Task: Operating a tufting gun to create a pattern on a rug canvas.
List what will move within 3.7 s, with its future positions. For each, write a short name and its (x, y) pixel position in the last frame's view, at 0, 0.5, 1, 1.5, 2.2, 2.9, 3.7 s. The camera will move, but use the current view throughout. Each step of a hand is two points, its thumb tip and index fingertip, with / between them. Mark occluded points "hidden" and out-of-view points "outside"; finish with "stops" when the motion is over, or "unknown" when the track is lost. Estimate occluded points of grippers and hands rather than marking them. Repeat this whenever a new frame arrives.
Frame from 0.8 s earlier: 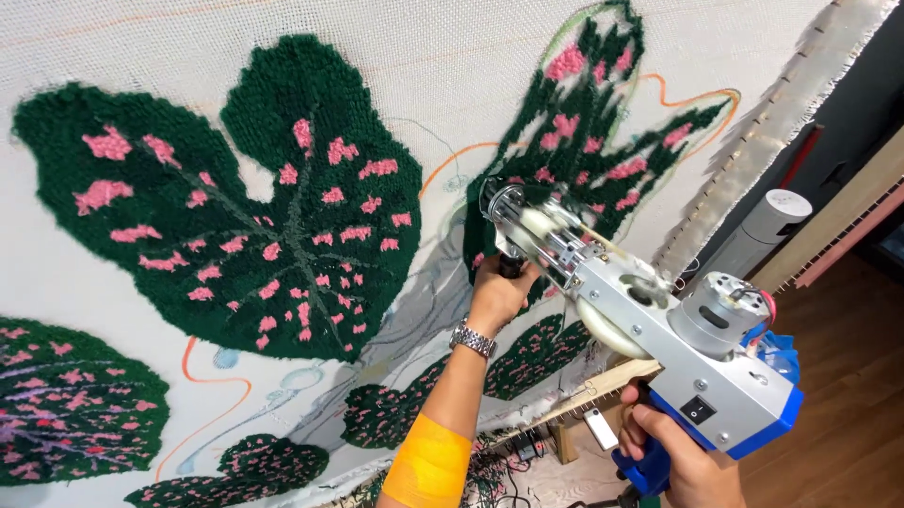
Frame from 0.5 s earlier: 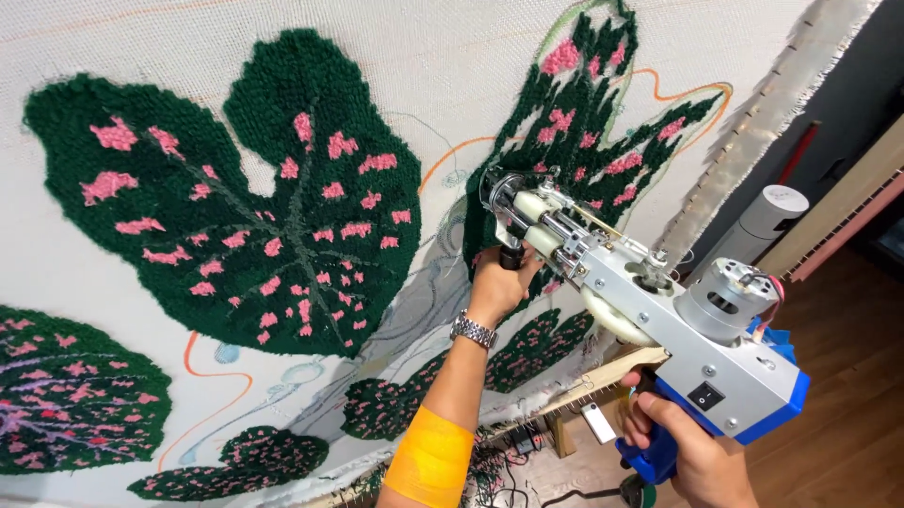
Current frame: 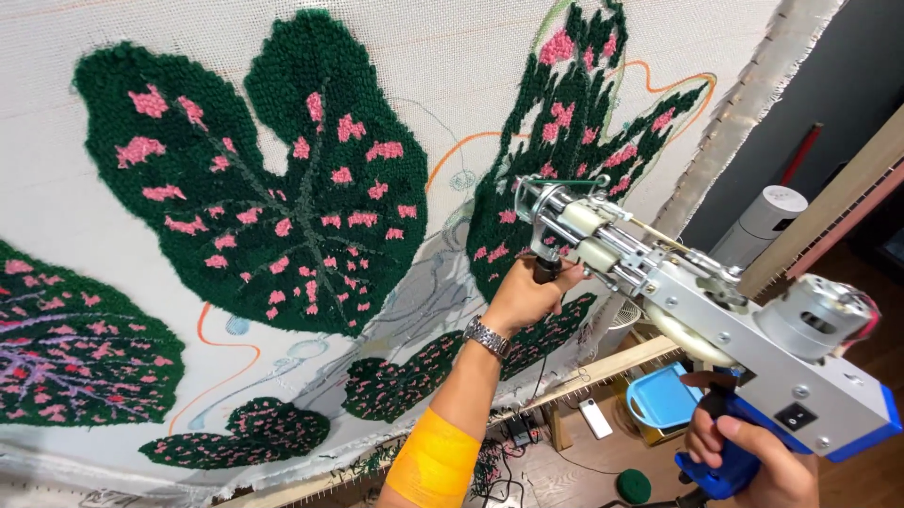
silver and blue tufting gun: (713, 327) (692, 330) (678, 317) (632, 313) (636, 305) (713, 344) (615, 327)
dark green yarn strand: (576, 463) (576, 463) (576, 463) (576, 463) (576, 463) (576, 463) (574, 397)
left hand: (581, 271)/(583, 279) (567, 283)/(567, 278) (562, 282)/(560, 270) (537, 262)/(529, 271) (538, 240)/(530, 259) (585, 292)/(588, 296) (511, 293)/(506, 307)
right hand: (727, 424)/(692, 375) (708, 422)/(676, 386) (691, 405)/(668, 391) (622, 389)/(609, 372) (627, 380)/(619, 363) (737, 435)/(707, 394) (597, 448)/(602, 451)

